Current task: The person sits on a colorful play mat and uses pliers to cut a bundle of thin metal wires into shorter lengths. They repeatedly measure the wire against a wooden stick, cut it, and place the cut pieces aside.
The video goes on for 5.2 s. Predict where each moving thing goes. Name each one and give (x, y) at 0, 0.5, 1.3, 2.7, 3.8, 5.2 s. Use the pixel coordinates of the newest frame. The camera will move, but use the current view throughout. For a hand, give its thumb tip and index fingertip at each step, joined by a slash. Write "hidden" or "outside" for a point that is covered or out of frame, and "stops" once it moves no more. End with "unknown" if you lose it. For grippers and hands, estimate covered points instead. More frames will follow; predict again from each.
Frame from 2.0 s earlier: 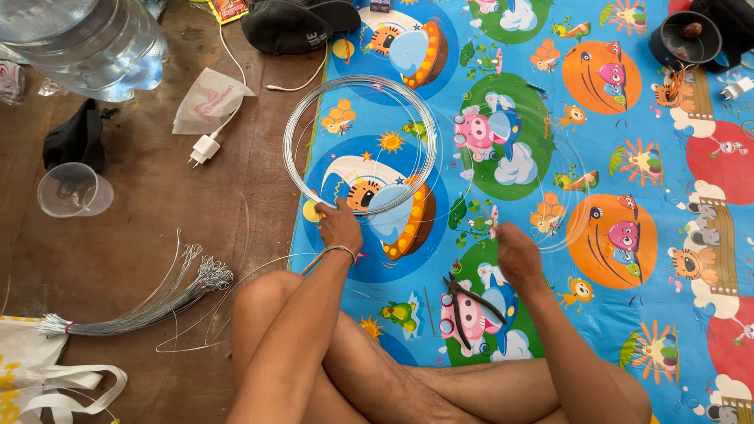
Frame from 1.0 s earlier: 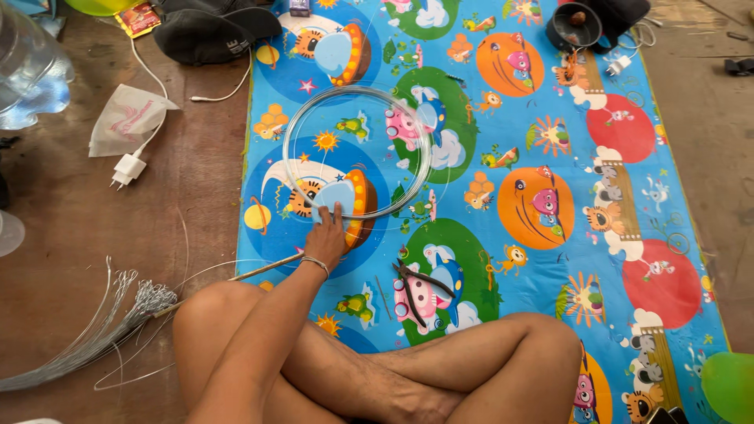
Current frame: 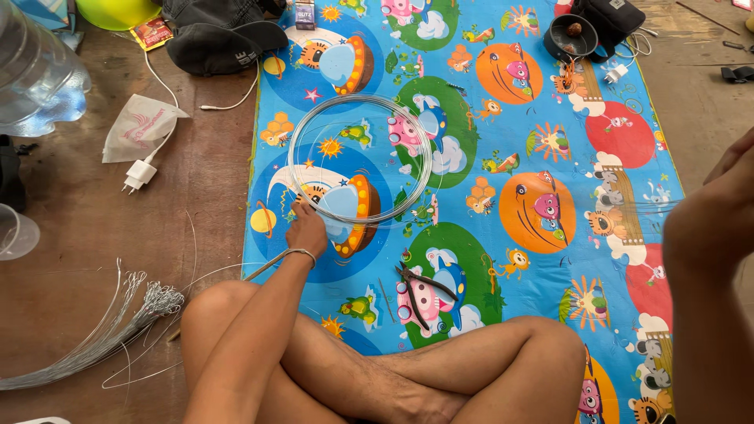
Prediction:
loose loops of thin wire: (624, 203) (443, 217) (428, 224) (409, 224) (407, 222) (473, 183)
wooden measuring stick: (251, 277) hidden hidden (335, 293) stops
left hand: (314, 224)/(300, 203) (362, 236)/(368, 226) (375, 214)/(368, 221) (352, 204)/(351, 215) (341, 204)/(342, 213) (346, 202)/(346, 207)
right hand: (728, 158)/(700, 170) (413, 243)/(413, 243) (449, 261)/(451, 245) (464, 241)/(465, 217) (457, 236)/(458, 228) (526, 238)/(530, 230)

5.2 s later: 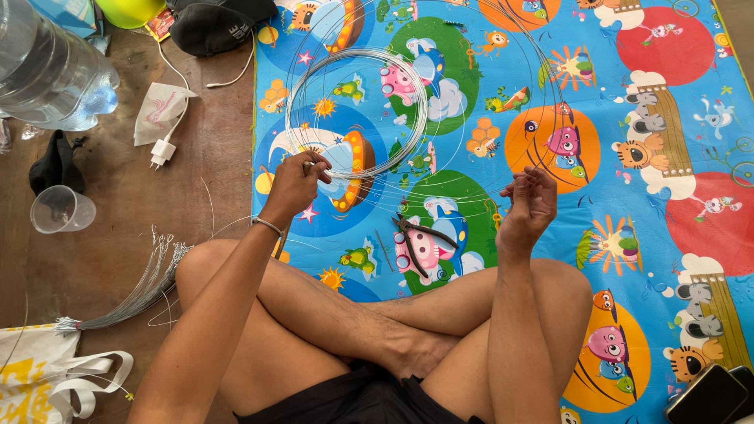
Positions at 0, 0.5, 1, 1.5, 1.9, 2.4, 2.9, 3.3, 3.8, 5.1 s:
loose loops of thin wire: (454, 124) (450, 126) (421, 187) (428, 187) (430, 184) (429, 184) (426, 184) (425, 185) (433, 189) (389, 188)
wooden measuring stick: (279, 247) (277, 250) (283, 243) (288, 237) (292, 233) (296, 232) (304, 227) (310, 208) (440, 278) (393, 298)
left hand: (324, 163)/(328, 169) (322, 166)/(327, 171) (332, 183)/(330, 190) (333, 197)/(323, 194) (380, 228)/(378, 217) (377, 211)/(375, 201) (389, 217)/(392, 219) (403, 208)/(410, 193) (410, 116)/(415, 115) (388, 208)/(397, 204)
right hand: (521, 178)/(527, 169) (524, 178)/(530, 172) (501, 186)/(507, 177) (488, 201)/(492, 197) (487, 202)/(489, 201) (487, 200)/(488, 198) (484, 205)/(487, 203) (422, 222)/(423, 209) (490, 224)/(479, 220) (412, 258)/(404, 256)

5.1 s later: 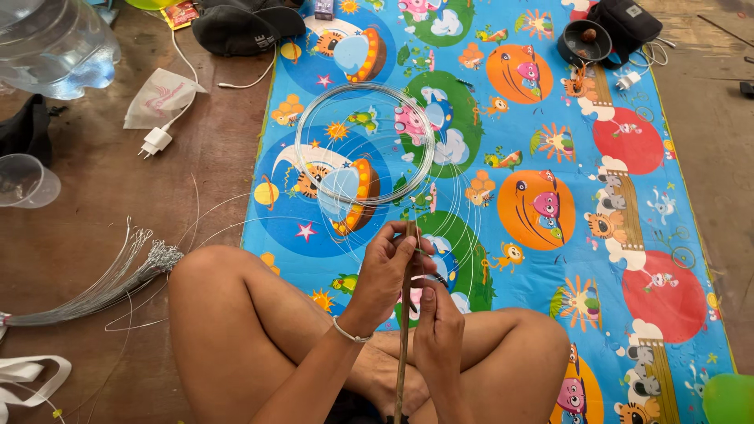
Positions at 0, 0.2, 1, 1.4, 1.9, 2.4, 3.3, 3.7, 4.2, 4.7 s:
loose loops of thin wire: (415, 218) (412, 218) (411, 217) (412, 218) (409, 227) (403, 231) (396, 229) (397, 228) (416, 208) (415, 208)
wooden measuring stick: (404, 324) (399, 322) (397, 322) (397, 324) (377, 313) (315, 257) (320, 259) (316, 277) (364, 365) (370, 369)
left hand: (412, 237)/(420, 234) (409, 232)/(420, 225) (406, 236)/(419, 224) (400, 229)/(416, 225) (347, 188)/(356, 188) (230, 171)/(236, 169) (237, 174)/(243, 170) (258, 178)/(262, 176) (388, 259)/(397, 267) (395, 261)/(404, 274)
right hand: (427, 287)/(414, 284) (423, 293)/(411, 291) (420, 298)/(409, 303) (418, 301)/(407, 309) (399, 308)/(399, 302) (403, 333)/(399, 327) (403, 332)/(397, 324) (402, 328)/(404, 323) (405, 268)/(409, 268) (410, 262)/(411, 259)

